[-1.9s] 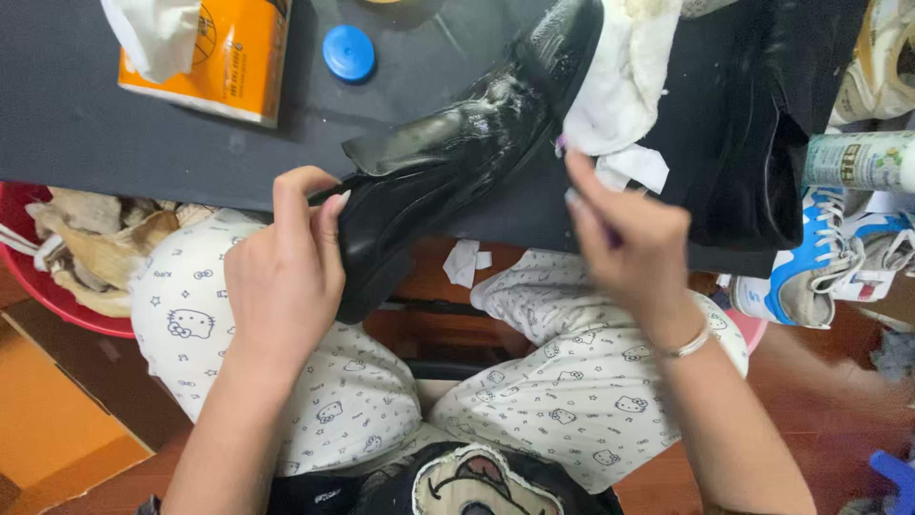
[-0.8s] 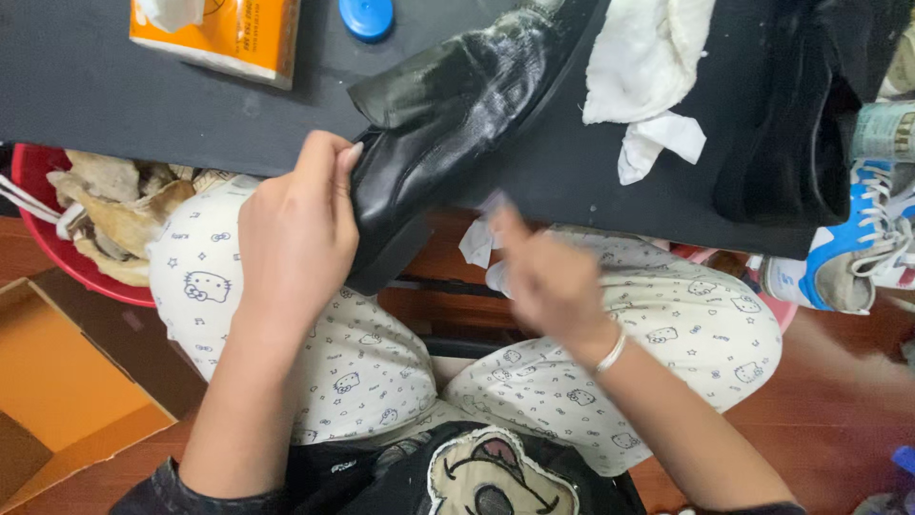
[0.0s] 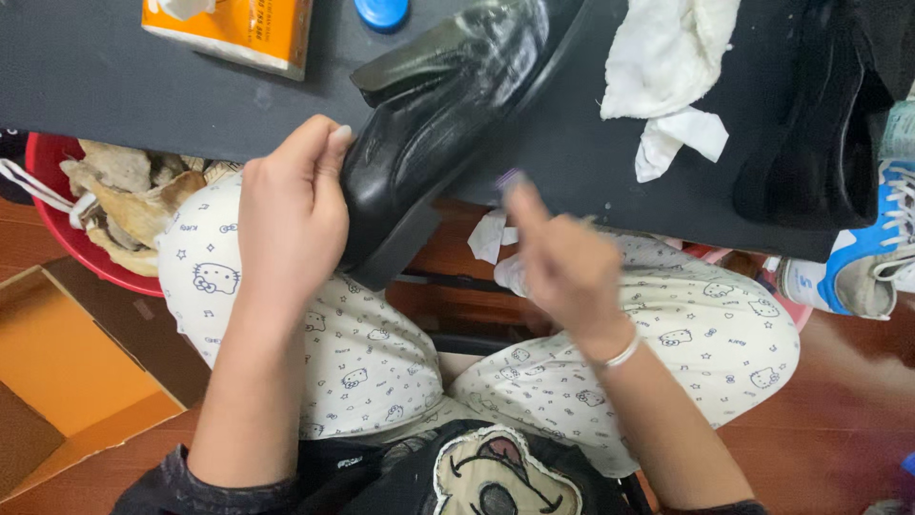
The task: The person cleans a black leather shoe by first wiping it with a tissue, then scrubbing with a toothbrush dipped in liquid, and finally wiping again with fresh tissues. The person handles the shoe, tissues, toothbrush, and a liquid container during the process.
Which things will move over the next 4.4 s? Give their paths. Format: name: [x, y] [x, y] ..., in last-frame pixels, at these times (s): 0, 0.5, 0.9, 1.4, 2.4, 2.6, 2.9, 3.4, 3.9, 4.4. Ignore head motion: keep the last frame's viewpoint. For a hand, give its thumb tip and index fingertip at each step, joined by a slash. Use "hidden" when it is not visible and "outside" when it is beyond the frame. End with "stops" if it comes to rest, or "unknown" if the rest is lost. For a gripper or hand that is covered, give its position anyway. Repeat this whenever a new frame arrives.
black leather shoe: [446, 117] [437, 107] [515, 149] [516, 167] [515, 171] [512, 168] [511, 164] [501, 135] [494, 124] [500, 141]
purple toothbrush: [508, 182] [518, 196] [693, 175] [624, 193] [603, 257] [550, 283] [581, 304] [768, 104] [728, 95] [728, 95]
crumpled white tissue: [679, 140] [679, 140] [679, 140] [679, 140] [679, 140] [679, 140] [679, 140] [679, 140] [679, 140] [677, 160]
left hand: [343, 127]/[339, 145] [333, 133]/[332, 150] [481, 263]/[473, 252] [485, 276]/[486, 261] [486, 274]/[480, 268] [482, 274]/[480, 262] [491, 266]/[480, 262] [453, 220]/[444, 221] [498, 225]/[489, 215] [473, 291]/[486, 245]
right hand: [517, 239]/[498, 216] [532, 236]/[522, 218] [674, 196]/[707, 146] [631, 240]/[626, 194] [625, 297]/[603, 253] [586, 332]/[561, 291] [603, 335]/[591, 303] [733, 159]/[790, 88] [644, 163]/[702, 117] [704, 154]/[707, 160]

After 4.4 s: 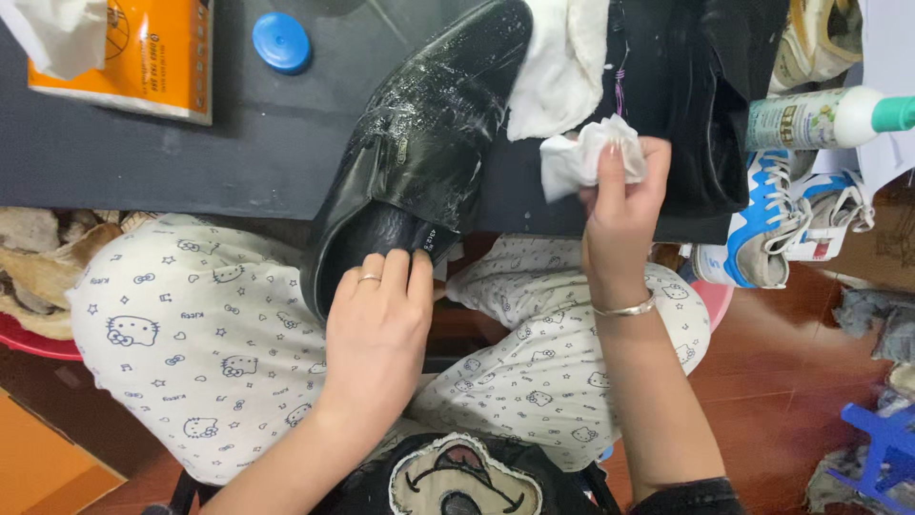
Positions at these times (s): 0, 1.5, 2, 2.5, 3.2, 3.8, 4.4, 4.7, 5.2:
black leather shoe: [417, 154] [434, 176] stops
orange tissue pack: [126, 57] outside [170, 22] [577, 195] [462, 138] [411, 154] [180, 63] [90, 12] [42, 77]
crumpled white tissue: [589, 157] [628, 144] stops
crumpled white tissue: hidden hidden [642, 126] [682, 57] stops
white tissue sheets: [57, 34] outside outside [771, 194] [611, 122] [570, 112] [701, 5] [701, 34] outside
white tissue sheet: hidden hidden hidden hidden hidden hidden hidden outside [1, 69]
left hand: [409, 305]/[416, 258] outside outside unknown
right hand: [611, 150]/[615, 155] [430, 265]/[444, 266] [659, 228]/[643, 179] [602, 328]/outside [644, 119]/[636, 22] [616, 46]/outside [780, 8]/outside [799, 29]/outside [703, 37]/outside

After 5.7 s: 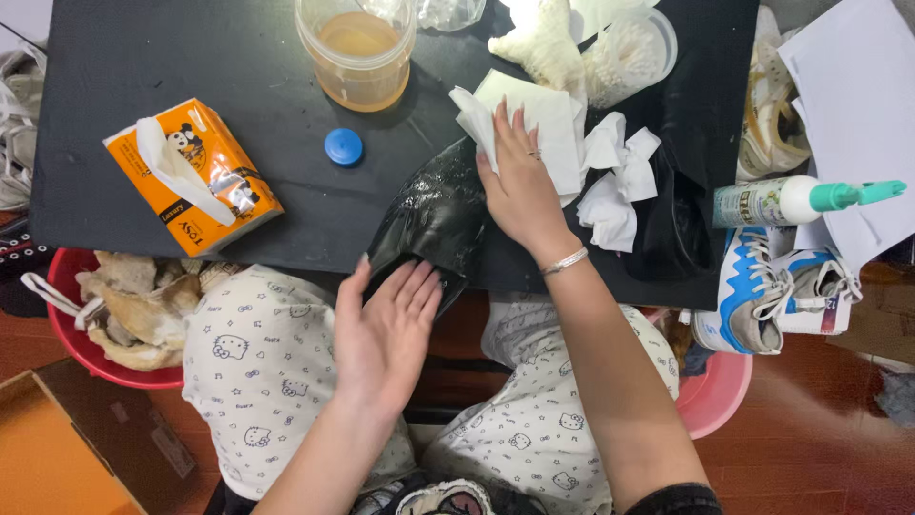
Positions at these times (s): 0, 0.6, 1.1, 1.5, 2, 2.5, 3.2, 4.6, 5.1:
black leather shoe: [433, 229] [421, 229] [431, 234] [477, 244] [477, 244] [477, 244] [477, 244] [448, 233] [451, 213]
white tissue sheets: [526, 129] [463, 199] [493, 222] [476, 274] [484, 323] [498, 346] [506, 354] [524, 141] [474, 239]
left hand: [355, 266]/[416, 262] [343, 236]/[429, 232] [359, 267]/[417, 260] [387, 281]/[428, 266] [444, 333]/[465, 325] [456, 355]/[473, 343] [463, 394]/[470, 340] [422, 310]/[440, 277] [425, 302]/[430, 265]
right hand: [479, 157]/[498, 105] [456, 239]/[450, 210] [563, 218]/[514, 201] [565, 244]/[507, 233] [556, 293]/[521, 291] [575, 322]/[545, 328] [578, 332]/[575, 331] [552, 177]/[537, 130] [493, 269]/[461, 229]

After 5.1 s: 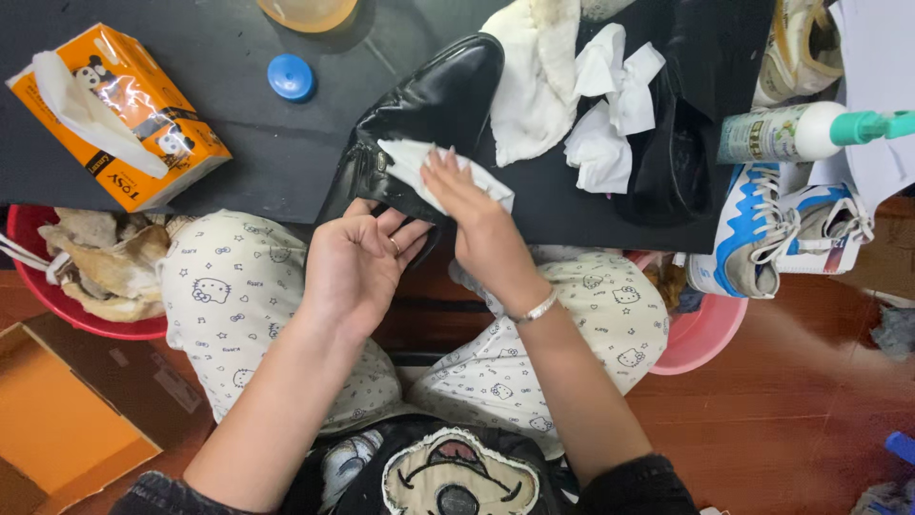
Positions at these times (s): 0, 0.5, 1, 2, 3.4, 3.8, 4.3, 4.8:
black leather shoe: [407, 143] [409, 155] [389, 174] [389, 174] [400, 146] [397, 164] [373, 166] [369, 174]
white tissue sheets: [440, 175] [466, 239] [491, 257] [445, 286] [377, 192] [507, 194] [517, 240] [528, 133]
left hand: [382, 248]/[390, 206] [369, 261]/[391, 194] [444, 340]/[457, 293] [414, 309]/[430, 277] [405, 247]/[393, 209] [383, 260]/[372, 238] [346, 217]/[357, 168] [385, 229]/[392, 195]
right hand: [464, 210]/[423, 164] [498, 258]/[468, 221] [507, 282]/[486, 243] [478, 316]/[486, 272] [436, 211]/[368, 184] [514, 229]/[503, 201] [537, 248]/[521, 230] [537, 165]/[544, 116]

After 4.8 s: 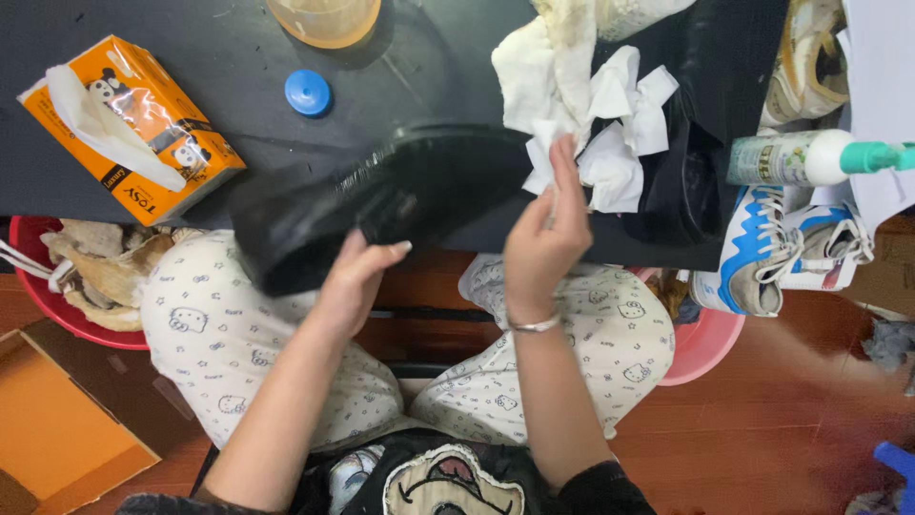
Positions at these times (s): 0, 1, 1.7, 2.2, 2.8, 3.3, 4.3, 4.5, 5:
black leather shoe: [379, 193] [378, 185] [382, 164] [381, 166] [385, 177] [372, 168] stops
orange tissue pack: [131, 130] [131, 130] [131, 130] [131, 130] [131, 130] [131, 130] [132, 124] [114, 114] [145, 151]
white tissue sheets: [543, 157] [423, 176] [415, 169] [411, 180] [459, 245] [448, 249] [597, 74] stops
white tissue sheet: [106, 129] [106, 129] [106, 129] [106, 129] [106, 129] [106, 129] [81, 117] [88, 124] [106, 182]
left hand: [395, 249]/[400, 212] [391, 247]/[402, 203] [367, 175]/[392, 167] [362, 175]/[383, 167] [354, 173]/[379, 156] [458, 305]/[448, 305] [109, 157]/[104, 177] [142, 197]/[126, 199] [202, 232]/[10, 120]
right hand: [551, 189]/[560, 142] [432, 221]/[413, 179] [427, 217]/[395, 169] [445, 231]/[412, 180] [477, 279]/[488, 205] [460, 283]/[479, 221] [236, 269]/[202, 184] [128, 239]/[112, 112] [171, 218]/[130, 170]

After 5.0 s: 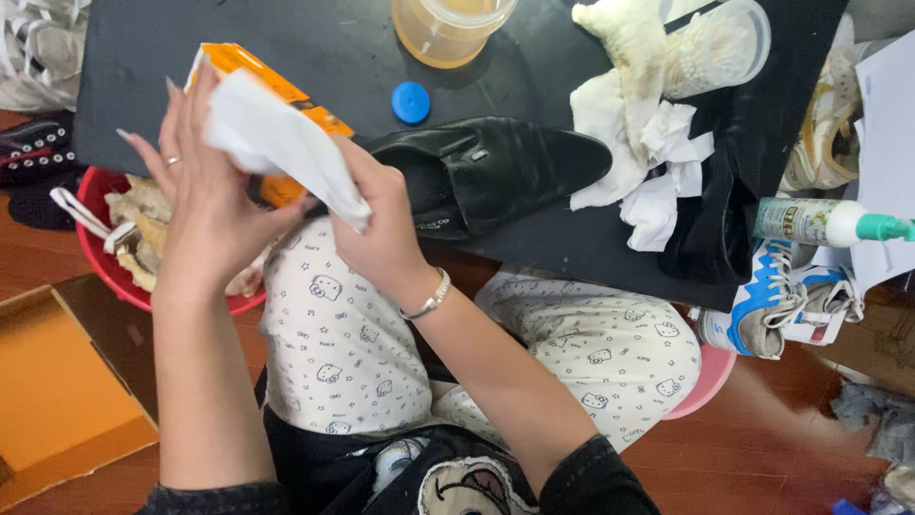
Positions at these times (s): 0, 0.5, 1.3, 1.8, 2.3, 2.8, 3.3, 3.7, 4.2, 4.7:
black leather shoe: [469, 175] [469, 175] [512, 163] [475, 171] [484, 161] [469, 168] [481, 171] [522, 188] [507, 185] [469, 203]
orange tissue pack: [269, 122] [238, 102] stops
white tissue sheet: [283, 143] [608, 156] [488, 166] [586, 231] [428, 202] [504, 147] [557, 248] [652, 249] [687, 182] [554, 133]
left hand: [323, 204]/[210, 74] [380, 252]/[337, 157] [369, 128]/[457, 145] [380, 146]/[452, 154] [392, 173]/[442, 170] [409, 164]/[460, 168] [442, 244]/[443, 217] [464, 261]/[493, 196] [436, 151]/[475, 183] [401, 117]/[489, 184]
right hand: [335, 185]/[318, 138] [613, 157]/[649, 136] [476, 225]/[459, 176] [630, 237]/[610, 219] [436, 237]/[434, 179] [493, 193]/[494, 142] [608, 277]/[581, 239] [697, 289]/[678, 243] [687, 221]/[671, 193] [520, 207]/[534, 140]

